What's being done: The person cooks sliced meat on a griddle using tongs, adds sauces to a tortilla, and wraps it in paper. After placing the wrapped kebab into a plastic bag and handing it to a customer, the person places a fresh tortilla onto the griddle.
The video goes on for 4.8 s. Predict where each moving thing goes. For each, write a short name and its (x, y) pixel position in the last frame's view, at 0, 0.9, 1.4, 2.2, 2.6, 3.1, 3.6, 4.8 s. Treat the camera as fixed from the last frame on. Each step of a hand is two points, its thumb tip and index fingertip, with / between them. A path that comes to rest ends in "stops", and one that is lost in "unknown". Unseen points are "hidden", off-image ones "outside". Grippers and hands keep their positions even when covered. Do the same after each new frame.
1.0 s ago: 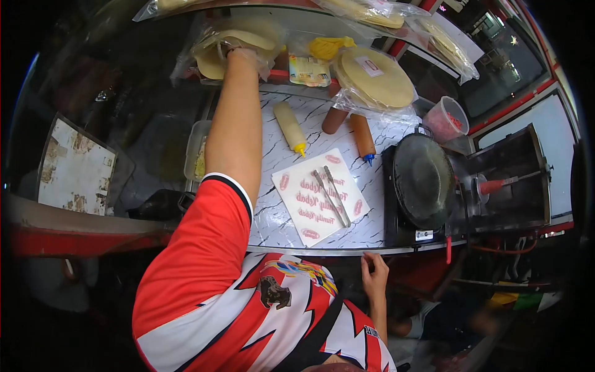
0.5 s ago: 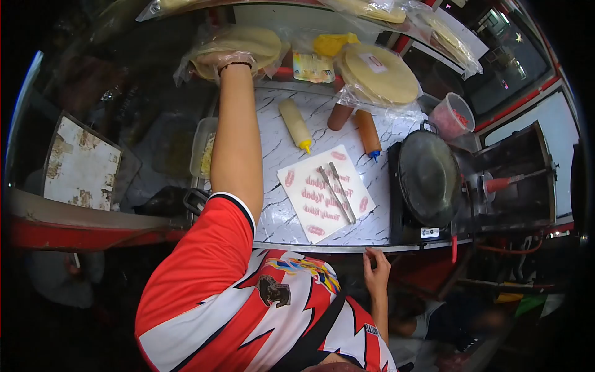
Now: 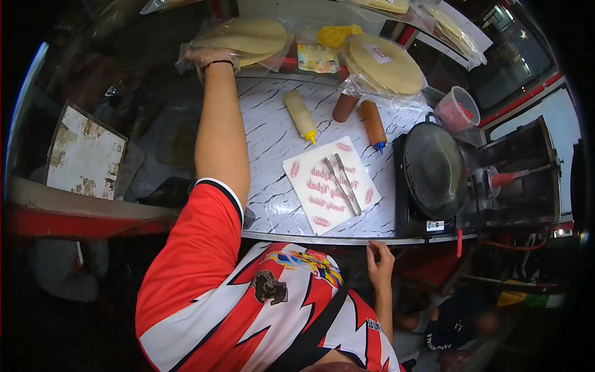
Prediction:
large round tortilla: (242, 38) (244, 35) (241, 40) (346, 150) (438, 183) (442, 176) (444, 194) (444, 194)
red wooden cash drawer: hidden hidden hidden hidden (460, 269) (460, 269) (460, 269) (379, 264)
left hand: (187, 40)/(202, 19) (261, 18)/(250, 9) (262, 26)/(250, 14) (378, 135)/(382, 123) (398, 160)/(386, 146) (455, 191)/(457, 173) (381, 274)/(373, 254) (350, 288)/(345, 282)
right hand: (370, 249)/(371, 242) (371, 256)/(372, 250) (370, 258)/(371, 251) (412, 261)/(414, 255) (443, 278)/(445, 273) (442, 276)/(444, 271) (383, 247)/(382, 243) (383, 232)/(381, 228)

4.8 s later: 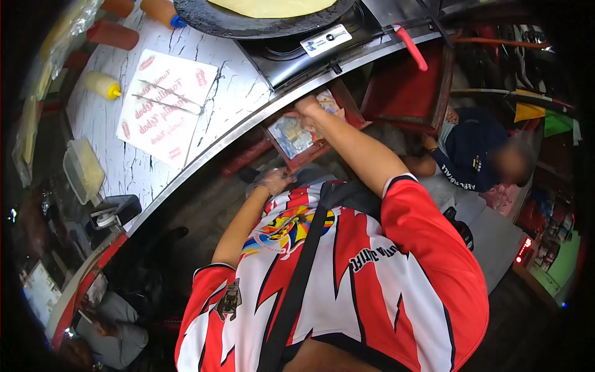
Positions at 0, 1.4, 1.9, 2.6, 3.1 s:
red wooden cash drawer: (311, 132) (303, 130) (291, 114) stops
left hand: (297, 180)/(292, 174) (290, 144)/(290, 126) (258, 178)/(255, 173) (250, 155)/(247, 154) (216, 194)/(211, 192)
right hand: (290, 92)/(288, 87) (328, 118)/(321, 105) (341, 69)/(342, 68) (328, 68)/(330, 69) (352, 98)/(349, 94)

